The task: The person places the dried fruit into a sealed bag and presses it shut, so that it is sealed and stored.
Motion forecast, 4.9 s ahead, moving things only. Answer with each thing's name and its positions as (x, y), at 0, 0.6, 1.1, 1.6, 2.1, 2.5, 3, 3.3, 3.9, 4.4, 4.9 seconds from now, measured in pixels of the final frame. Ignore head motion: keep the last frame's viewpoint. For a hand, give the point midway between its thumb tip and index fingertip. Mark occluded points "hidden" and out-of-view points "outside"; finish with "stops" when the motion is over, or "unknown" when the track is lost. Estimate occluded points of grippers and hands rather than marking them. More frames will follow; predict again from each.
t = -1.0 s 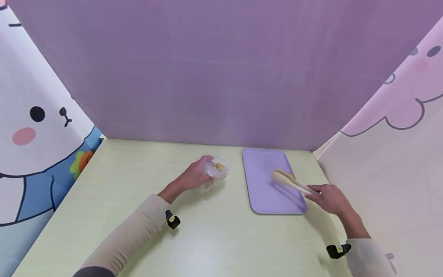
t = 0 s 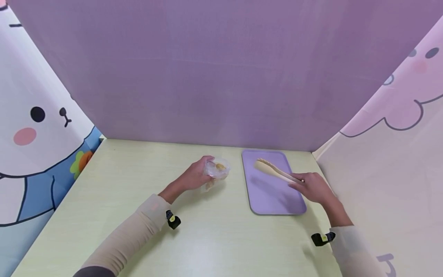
beige serving tongs: (279, 172) (265, 165) (253, 165) (246, 164) (243, 165) (249, 164) (261, 163) (270, 166) (289, 170) (298, 175) (305, 179)
right hand: (288, 180) (276, 173) (263, 171) (254, 172) (253, 172) (258, 171) (271, 171) (280, 174) (297, 176) (306, 182) (313, 187)

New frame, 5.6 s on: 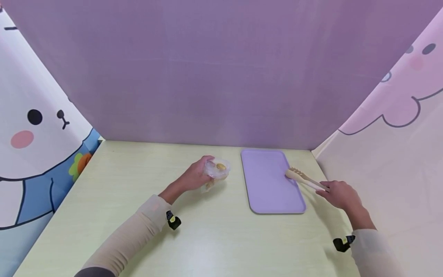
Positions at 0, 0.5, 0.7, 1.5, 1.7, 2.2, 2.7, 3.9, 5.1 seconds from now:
beige serving tongs: (308, 181) (307, 183) (307, 182) (296, 175) (293, 173) (283, 168) (270, 165) (248, 166) (260, 161)
right hand: (317, 189) (316, 191) (316, 190) (303, 183) (301, 180) (292, 175) (279, 173) (258, 173) (268, 170)

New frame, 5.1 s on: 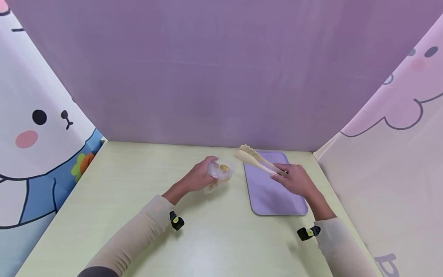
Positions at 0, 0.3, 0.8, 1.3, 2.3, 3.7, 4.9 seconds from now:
beige serving tongs: (262, 162) (270, 163) (285, 167) (296, 171) (312, 179) (315, 192) (321, 198)
right hand: (270, 171) (278, 171) (292, 175) (302, 179) (317, 188) (318, 198) (274, 172)

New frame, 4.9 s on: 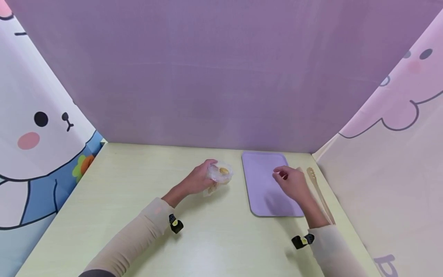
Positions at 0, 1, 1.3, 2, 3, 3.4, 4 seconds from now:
clear zip bag with dried fruit: (219, 175) (219, 177) (218, 178) (220, 179) (228, 177) (228, 174) (239, 174)
left hand: (215, 171) (217, 172) (218, 172) (218, 175) (212, 184) (208, 187) (212, 177)
right hand: (273, 173) (226, 179) (224, 181) (230, 171) (242, 165) (251, 160) (246, 161)

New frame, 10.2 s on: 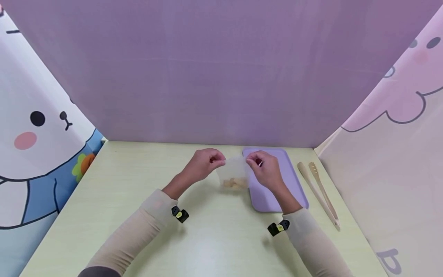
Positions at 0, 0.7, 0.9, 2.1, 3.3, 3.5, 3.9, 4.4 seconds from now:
clear zip bag with dried fruit: (233, 173) (231, 176) (233, 176) (231, 180) (225, 178) (224, 177) (223, 177) (224, 172)
left hand: (223, 163) (225, 163) (227, 165) (229, 166) (222, 163) (221, 162) (219, 161) (213, 158)
right hand: (246, 160) (240, 165) (240, 165) (234, 166) (226, 162) (225, 161) (231, 163) (246, 162)

